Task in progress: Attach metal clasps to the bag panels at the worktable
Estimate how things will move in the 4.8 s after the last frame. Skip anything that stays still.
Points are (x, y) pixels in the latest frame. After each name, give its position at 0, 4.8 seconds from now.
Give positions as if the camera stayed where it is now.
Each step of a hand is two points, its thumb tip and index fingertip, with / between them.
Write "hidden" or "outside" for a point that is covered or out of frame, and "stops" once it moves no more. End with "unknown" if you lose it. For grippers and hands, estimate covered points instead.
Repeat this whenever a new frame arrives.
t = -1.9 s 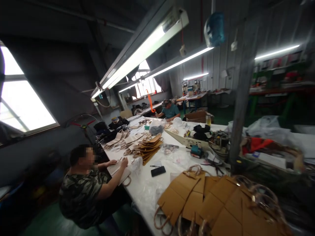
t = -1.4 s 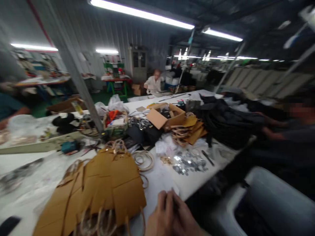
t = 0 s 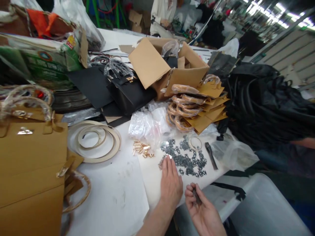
left hand: (177, 175)/(174, 160) outside
right hand: (193, 188)/(193, 185) outside/(174, 222)

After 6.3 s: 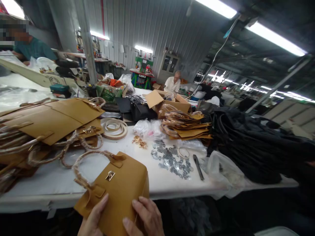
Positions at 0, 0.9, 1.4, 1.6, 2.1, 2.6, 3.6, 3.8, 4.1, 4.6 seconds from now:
tan bag panel with handle: (121, 191) (128, 186) (129, 183) (129, 182) (132, 187) (130, 193) (131, 192) (131, 192) (133, 190) (132, 185)
gold metal clasp: hidden hidden hidden (142, 147) (141, 148) (123, 160) (111, 166) (111, 166) (110, 167) (109, 168)
left hand: (111, 211)/(103, 200) (109, 159)/(94, 154) (112, 159)/(109, 157) (115, 160)/(108, 157) (116, 162)/(112, 162) (109, 162)/(108, 159) (105, 164)/(110, 160) (105, 164)/(111, 160) (105, 163)/(110, 160) (105, 164)/(108, 160)
right hand: (134, 222)/(125, 221) (108, 213)/(102, 207) (148, 150)/(146, 145) (144, 150)/(143, 146) (139, 149)/(139, 148) (125, 161)/(126, 158) (111, 169)/(111, 165) (111, 169)/(110, 165) (109, 169)/(106, 165) (119, 162)/(117, 159)

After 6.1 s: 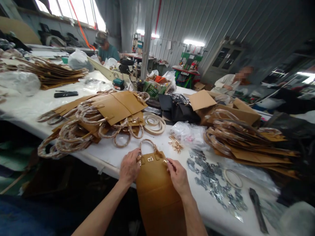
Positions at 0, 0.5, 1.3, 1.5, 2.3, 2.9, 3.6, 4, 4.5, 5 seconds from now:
tan bag panel with handle: (158, 197) (160, 197) (156, 199) (154, 200) (155, 202) (156, 200) (154, 198) (153, 198) (166, 200) outside
gold metal clasp: (166, 161) (168, 173) (164, 161) (163, 161) (160, 155) (158, 156) hidden hidden hidden hidden
left hand: (139, 157)/(142, 152) (139, 158)/(142, 152) (153, 150)/(157, 149) (156, 154)/(154, 153) (161, 147)/(164, 150) (154, 151)/(149, 152) (154, 152)/(150, 154) (154, 151)/(150, 154) (160, 149)/(151, 159) (202, 179)/(202, 206)
right hand: (169, 162)/(166, 159) (168, 175)/(165, 172) (164, 161)/(164, 163) (163, 162)/(163, 163) (160, 158)/(159, 157) (159, 156)/(158, 156) (159, 158)/(157, 155) (157, 158)/(154, 154) (181, 166)/(172, 166) unknown

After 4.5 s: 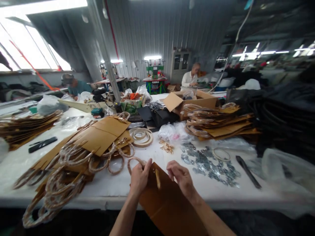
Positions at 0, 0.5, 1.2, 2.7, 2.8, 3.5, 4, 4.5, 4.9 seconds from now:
tan bag panel with handle: (170, 203) (208, 220) (180, 211) (173, 192) (173, 192) (172, 191) (171, 193) (171, 199) (170, 201)
silver backing plate: hidden hidden hidden hidden hidden hidden (183, 153) (170, 154) (144, 181)
left hand: (150, 159)/(146, 171) (164, 169)/(176, 189) unknown

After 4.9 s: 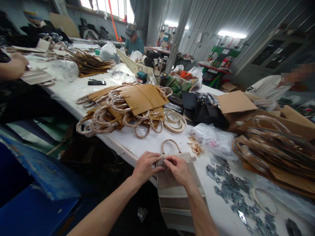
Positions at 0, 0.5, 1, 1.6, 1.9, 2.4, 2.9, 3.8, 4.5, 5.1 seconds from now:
silver backing plate: hidden hidden hidden hidden hidden hidden hidden (210, 166) (187, 162) (187, 163)
left hand: (163, 169)/(162, 158) (163, 169)/(162, 158) (162, 168)/(162, 157) (181, 172)/(185, 163) (187, 171)/(186, 162) (188, 165)/(185, 160) (190, 162)/(186, 162) (188, 170)/(184, 158) (187, 167)/(184, 159) (187, 168)/(186, 161)
right hand: (164, 160)/(162, 162) (163, 160)/(162, 160) (169, 160)/(169, 160) (189, 167)/(189, 159) (192, 169)/(193, 160) (193, 168)/(189, 160) (197, 170)/(195, 161) (211, 166)/(211, 167) (189, 162)/(188, 163) (190, 163)/(187, 164)

